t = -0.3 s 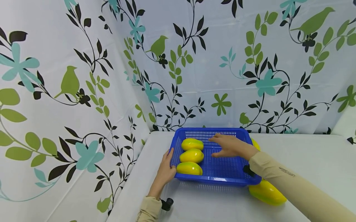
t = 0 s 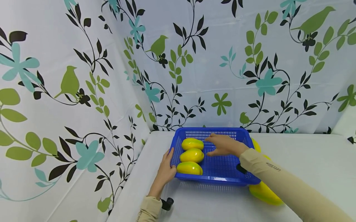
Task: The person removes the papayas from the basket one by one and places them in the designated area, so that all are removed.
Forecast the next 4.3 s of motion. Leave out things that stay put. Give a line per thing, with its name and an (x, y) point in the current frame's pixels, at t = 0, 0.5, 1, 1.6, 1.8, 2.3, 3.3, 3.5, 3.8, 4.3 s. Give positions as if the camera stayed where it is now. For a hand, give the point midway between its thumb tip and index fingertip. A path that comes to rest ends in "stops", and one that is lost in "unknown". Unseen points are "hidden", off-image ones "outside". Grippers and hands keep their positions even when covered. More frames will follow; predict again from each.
right hand: (202, 148) (197, 146) (195, 144) (190, 144) stops

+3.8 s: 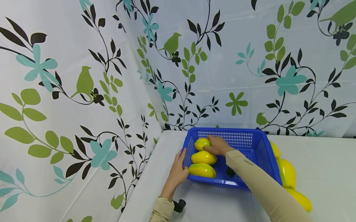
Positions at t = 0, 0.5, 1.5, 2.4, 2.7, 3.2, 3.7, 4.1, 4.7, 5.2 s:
yellow papaya: (204, 144) (205, 143) (226, 144) (262, 132) (276, 134) (287, 141) (286, 148) (286, 151) stops
right hand: (202, 143) (202, 142) (223, 141) (260, 130) (273, 131) (285, 140) (284, 149) (285, 151) (281, 140) (257, 134)

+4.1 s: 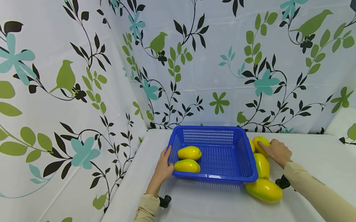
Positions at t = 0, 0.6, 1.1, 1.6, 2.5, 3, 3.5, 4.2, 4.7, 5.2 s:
yellow papaya: (190, 153) (190, 153) (190, 153) (190, 153) (190, 153) (188, 152) (189, 152) (196, 150) (206, 148) (228, 142)
right hand: (262, 147) (258, 137) (237, 131) (218, 132) (191, 144) (187, 151) (188, 151) (194, 148) (204, 146) (227, 140)

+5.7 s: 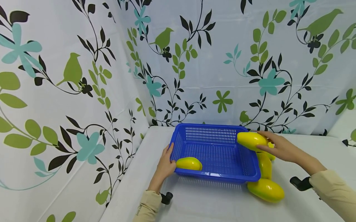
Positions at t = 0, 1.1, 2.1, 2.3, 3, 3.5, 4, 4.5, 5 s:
yellow papaya: (253, 141) (287, 160) (284, 170) (283, 170) stops
right hand: (254, 139) (290, 158) (285, 167) (285, 167) (279, 158) (275, 148) (263, 148) (245, 147) (229, 149)

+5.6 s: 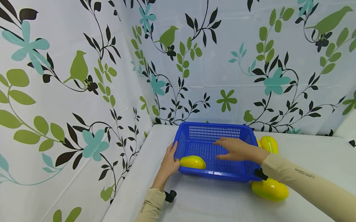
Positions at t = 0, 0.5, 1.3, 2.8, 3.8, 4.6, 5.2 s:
yellow papaya: (192, 163) (192, 163) (192, 162) (199, 158) (222, 152) (265, 153) (293, 175)
right hand: (211, 151) (197, 157) (187, 160) (196, 158) (219, 151) (264, 153) (292, 174)

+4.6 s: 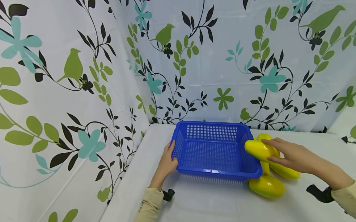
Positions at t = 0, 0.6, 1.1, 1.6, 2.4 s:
yellow papaya: (262, 150) (289, 171) (295, 183) (299, 183) (294, 190)
right hand: (261, 150) (288, 171) (294, 181) (298, 181) (292, 188)

